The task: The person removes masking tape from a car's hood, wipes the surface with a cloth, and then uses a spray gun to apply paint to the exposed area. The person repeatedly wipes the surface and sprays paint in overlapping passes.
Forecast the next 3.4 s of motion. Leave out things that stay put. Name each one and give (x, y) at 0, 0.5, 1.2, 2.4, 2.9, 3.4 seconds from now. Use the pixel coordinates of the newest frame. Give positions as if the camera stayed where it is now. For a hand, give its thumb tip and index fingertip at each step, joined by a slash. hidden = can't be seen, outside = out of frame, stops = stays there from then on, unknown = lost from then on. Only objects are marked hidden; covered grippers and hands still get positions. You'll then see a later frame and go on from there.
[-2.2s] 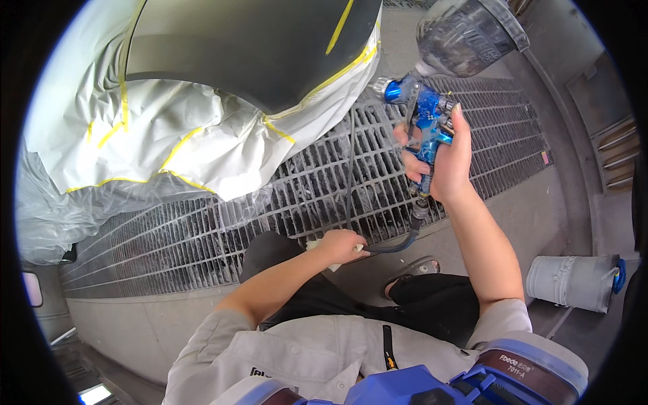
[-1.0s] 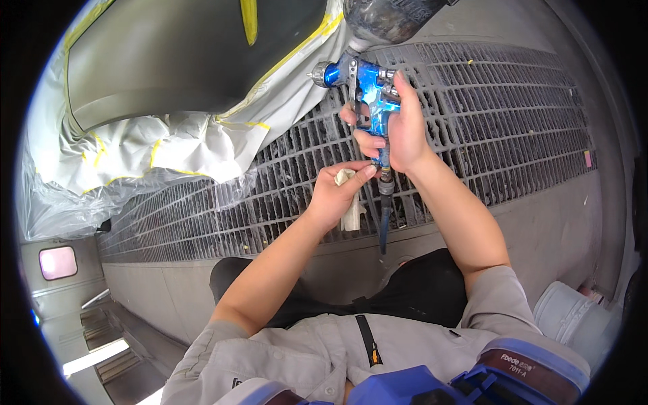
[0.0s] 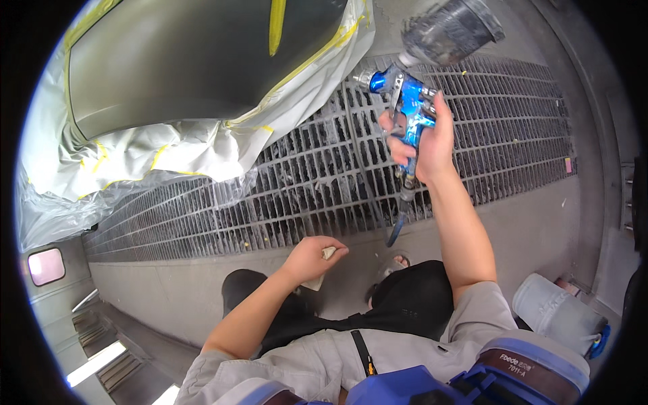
blue spray gun with paint cup: (410, 92) (550, 53) outside hidden hidden outside
folded cream wiping cloth: (319, 269) (441, 327) (452, 255) (552, 299) (581, 333) hidden
blue-grey air hose: (394, 233) outside hidden hidden hidden (557, 30)
left hand: (346, 249)/(345, 245) (506, 273)/(494, 258) (483, 174)/(472, 172) (560, 254)/(534, 285) (596, 279)/(578, 322) unknown

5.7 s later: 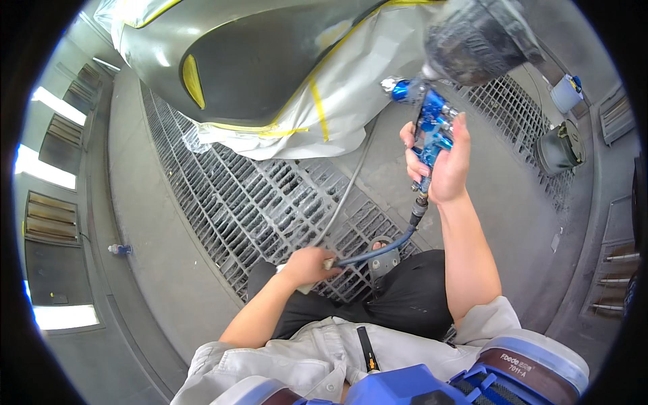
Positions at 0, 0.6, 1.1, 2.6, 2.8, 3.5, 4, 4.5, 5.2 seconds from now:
blue spray gun with paint cup: (431, 100) (406, 93) (439, 62) (480, 54) (451, 73) (428, 101) (412, 112) (430, 77) (439, 62)
folded cream wiping cloth: (316, 275) (283, 277) (298, 282) (322, 260) (319, 262) (320, 265) (297, 267) (300, 270) (358, 240)
blue-grey air hose: (370, 255) (348, 266) (366, 264) (390, 217) (388, 227) (382, 232) (363, 246) (367, 252) (341, 299)
left hand: (338, 272)/(331, 262) (302, 280)/(294, 271) (323, 283)/(309, 274) (350, 248)/(335, 248) (347, 252)/(331, 251) (345, 255)/(328, 256) (326, 259)/(309, 257) (327, 267)/(315, 264) (392, 212)/(396, 203)
right hand: (463, 110)/(410, 131) (445, 99)/(388, 122) (483, 68)/(413, 81) (506, 70)/(461, 81) (480, 79)/(434, 96) (454, 106)/(413, 117) (439, 114)/(396, 120) (460, 85)/(410, 106) (497, 82)/(407, 95)

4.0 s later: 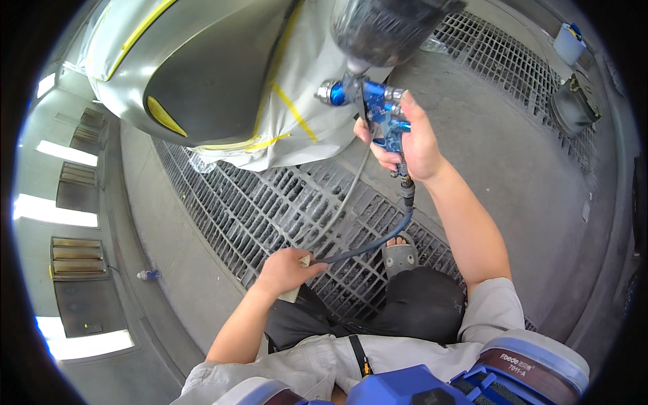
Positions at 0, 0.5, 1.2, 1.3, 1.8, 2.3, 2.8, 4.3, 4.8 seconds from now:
blue spray gun with paint cup: (372, 94) (350, 46) (318, 23) (360, 35) (410, 71) (431, 67) (429, 62) (331, 95) (318, 108)
folded cream wiping cloth: (297, 278) (301, 281) (334, 253) (338, 256) (346, 246) (266, 274) (268, 282) (279, 280) (277, 283)
blue-grey air hose: (364, 249) (368, 256) (303, 324) (298, 318) (305, 313) (303, 298) (335, 246) (348, 268) (345, 273)
left hand: (325, 268)/(310, 266) (326, 276)/(317, 273) (362, 221)/(369, 207) (371, 228)/(376, 211) (372, 210)/(379, 206) (279, 248)/(268, 254) (277, 257)/(272, 266) (286, 263)/(280, 266) (283, 265)/(278, 269)
right hand: (405, 88)/(356, 108) (389, 41)/(342, 91) (419, 10)/(297, 85) (439, 36)/(316, 97) (477, 106)/(366, 125) (488, 95)/(392, 104) (488, 89)/(393, 96) (411, 106)/(318, 151) (392, 113)/(304, 159)

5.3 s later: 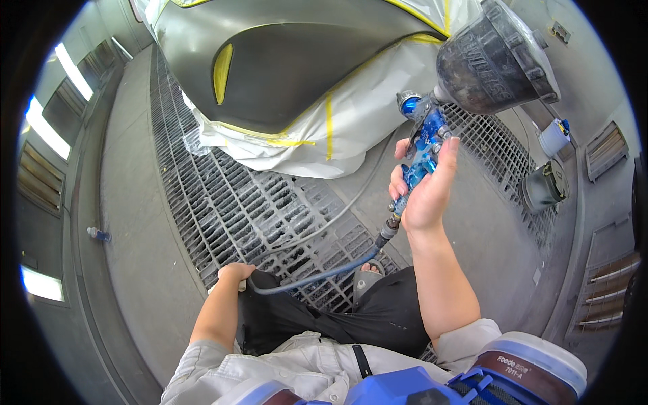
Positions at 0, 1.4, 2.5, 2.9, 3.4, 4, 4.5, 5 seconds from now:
blue spray gun with paint cup: (432, 117) (315, 121) (393, 64) (417, 122) (430, 144) (378, 49) (358, 32) outside
folded cream wiping cloth: (241, 285) (234, 301) (256, 268) (343, 241) (354, 258) (332, 213) (320, 216) (270, 290)
blue-grey air hose: (309, 280) (302, 285) (327, 265) (324, 282) (342, 289) (308, 271) (299, 271) (359, 253)
left hand: (253, 267)/(243, 271) (246, 277)/(231, 284) (262, 252)/(254, 254) (372, 208)/(378, 210) (385, 244)/(387, 236) (360, 179)/(366, 175) (358, 190)/(361, 177) (293, 287)/(285, 279)
right hand: (457, 138)/(410, 140) (329, 125)/(312, 150) (428, 68)/(375, 84) (449, 133)/(394, 138) (469, 159)/(399, 167) (418, 47)/(351, 63) (399, 24)/(329, 49) outside

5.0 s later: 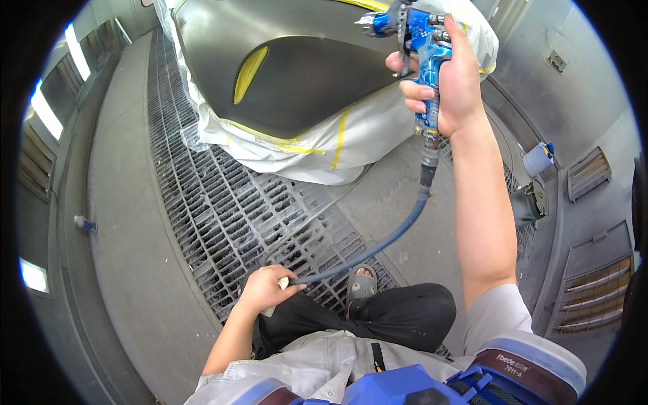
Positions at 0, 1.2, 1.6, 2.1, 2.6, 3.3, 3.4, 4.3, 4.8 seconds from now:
blue spray gun with paint cup: (419, 30) (422, 98) (463, 122) (460, 132) (443, 138) (464, 141) (472, 141) (483, 133) (492, 132)
folded cream wiping cloth: (279, 290) (264, 279) (272, 279) (271, 282) (271, 282) (298, 277) (297, 274) (298, 272) (298, 264)
blue-grey air hose: (364, 256) (338, 261) (347, 261) (350, 271) (340, 266) (359, 267) (358, 255) (364, 270) (364, 254)
left hand: (303, 287)/(294, 279) (281, 279)/(275, 273) (289, 281)/(282, 272) (286, 283)/(280, 275) (287, 284)/(281, 275) (315, 282)/(306, 273) (315, 277)/(305, 269) (313, 276)/(306, 266) (316, 270)/(309, 261)
right hand: (444, 18)/(396, 36) (452, 108)/(409, 122) (482, 139)/(444, 141) (481, 141)/(442, 152) (458, 144)/(424, 151) (483, 143)/(451, 152) (496, 142)/(468, 143) (500, 139)/(471, 137) (511, 138)/(488, 132)

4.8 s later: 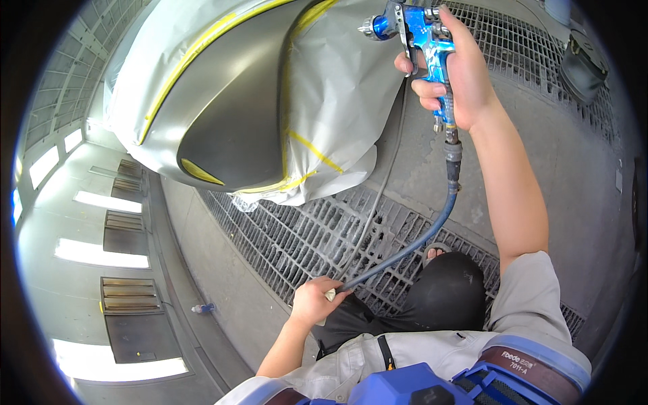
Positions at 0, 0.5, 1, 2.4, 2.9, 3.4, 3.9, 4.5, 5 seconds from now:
blue spray gun with paint cup: (419, 26) (412, 22) (326, 20) (271, 203) (284, 208) (299, 206) (254, 225) (259, 218) (235, 208)
folded cream wiping cloth: (329, 296) (330, 295) (334, 297) (300, 311) (293, 319) (295, 324) (301, 333) (305, 335) (298, 328)
blue-grey air hose: (402, 254) (404, 244) (406, 248) (348, 290) (342, 304) (340, 306) (325, 296) (338, 304) (330, 296)
left hand: (349, 294)/(341, 287) (348, 291)/(340, 284) (351, 294)/(343, 287) (307, 308)/(302, 301) (299, 316)/(295, 309) (302, 318)/(298, 313) (307, 326)/(304, 323) (311, 330)/(306, 325) (304, 325)/(300, 320)
right hand: (459, 5)/(412, 33) (441, 9)/(401, 47) outside/(329, 51) (282, 197)/(291, 220) (298, 204)/(301, 225) (312, 203)/(312, 225) (252, 239)/(260, 210) (267, 215)/(273, 228) (240, 208)/(253, 216)

